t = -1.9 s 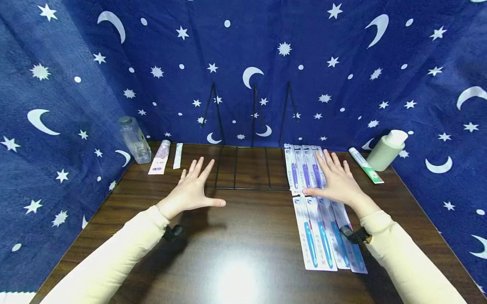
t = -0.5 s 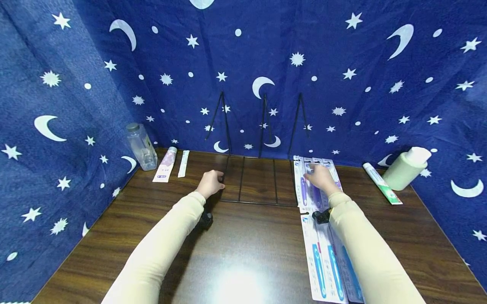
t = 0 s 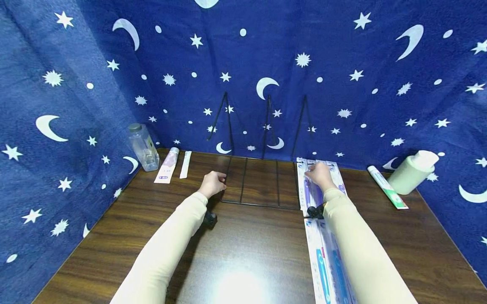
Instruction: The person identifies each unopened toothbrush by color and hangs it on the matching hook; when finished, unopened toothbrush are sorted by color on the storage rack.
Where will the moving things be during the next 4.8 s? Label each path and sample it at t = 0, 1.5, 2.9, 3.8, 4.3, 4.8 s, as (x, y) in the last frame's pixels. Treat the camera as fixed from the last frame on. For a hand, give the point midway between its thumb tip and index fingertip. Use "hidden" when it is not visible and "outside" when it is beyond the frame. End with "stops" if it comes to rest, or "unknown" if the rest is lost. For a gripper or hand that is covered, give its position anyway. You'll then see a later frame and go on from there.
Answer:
purple toothbrush pack: (305, 186) (316, 164) (271, 170) (265, 147) (262, 134) (265, 133)
right hand: (307, 172) (326, 150) (278, 163) (271, 141) (267, 129) (271, 125)

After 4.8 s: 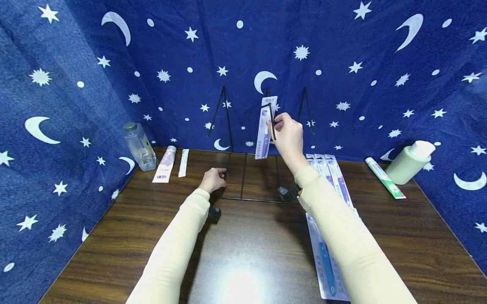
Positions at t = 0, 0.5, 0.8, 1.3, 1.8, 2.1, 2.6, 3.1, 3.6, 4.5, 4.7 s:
purple toothbrush pack: (313, 165) (313, 165) (313, 165) (313, 165) (313, 180) (313, 181) (314, 180) (314, 180) (315, 175) (318, 147) (318, 147)
right hand: (271, 120) (291, 142) (312, 155) (323, 164) (319, 169) (319, 169) (319, 169) (319, 170) (321, 167) (328, 140) (330, 139)

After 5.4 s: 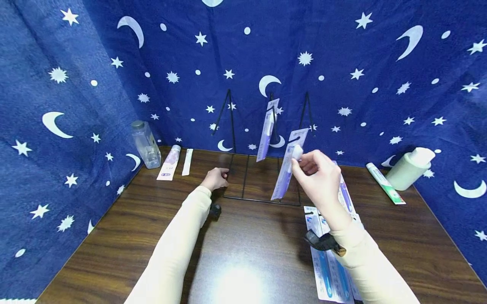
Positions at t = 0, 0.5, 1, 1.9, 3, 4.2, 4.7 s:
purple toothbrush pack: (288, 165) (271, 162) (266, 138) (269, 134) stops
purple toothbrush pack: (329, 180) (329, 180) (329, 180) (329, 180) (332, 183) (333, 170) (333, 154)
right hand: (299, 160) (277, 156) (274, 136) (288, 140) (337, 170) (337, 157) (344, 148)

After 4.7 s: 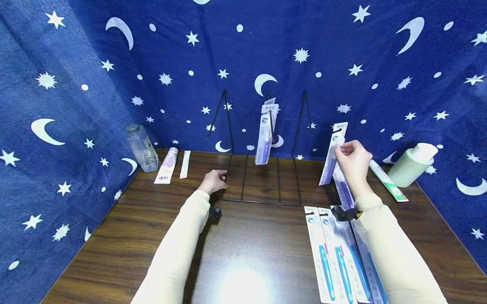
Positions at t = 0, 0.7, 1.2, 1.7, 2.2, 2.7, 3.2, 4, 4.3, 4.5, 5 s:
purple toothbrush pack: (332, 155) (321, 150) (285, 166) (269, 166) (269, 145) (267, 140) stops
right hand: (344, 147) (336, 145) (295, 160) (275, 160) (274, 142) (273, 135) (283, 141) (338, 164) (346, 167) (347, 170) (344, 171)

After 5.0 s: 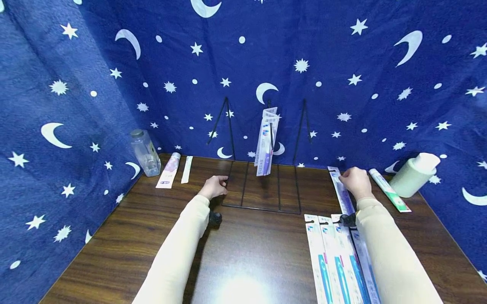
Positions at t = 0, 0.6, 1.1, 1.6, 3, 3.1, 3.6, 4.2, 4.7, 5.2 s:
purple toothbrush pack: (343, 194) (342, 193) (341, 192) (346, 183) (326, 166) (320, 168) (281, 180) (264, 169) (263, 151) (266, 153)
right hand: (345, 180) (343, 182) (342, 181) (349, 168) (342, 161) (336, 164) (293, 176) (272, 165) (269, 150) (277, 155)

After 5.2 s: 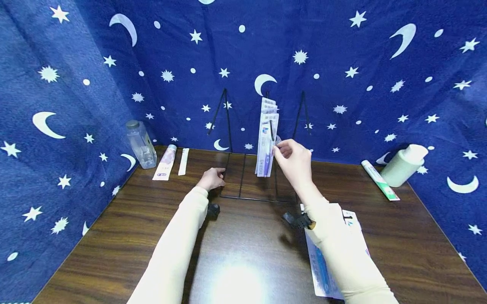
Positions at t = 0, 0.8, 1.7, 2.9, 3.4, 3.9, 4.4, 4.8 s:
blue toothbrush pack: (316, 260) (316, 260) (322, 248) (323, 210) (306, 170) (294, 157) (296, 155) (300, 139)
right hand: (276, 147) (310, 205) (314, 227) (319, 195) (318, 165) (312, 155) (309, 152) (307, 136)

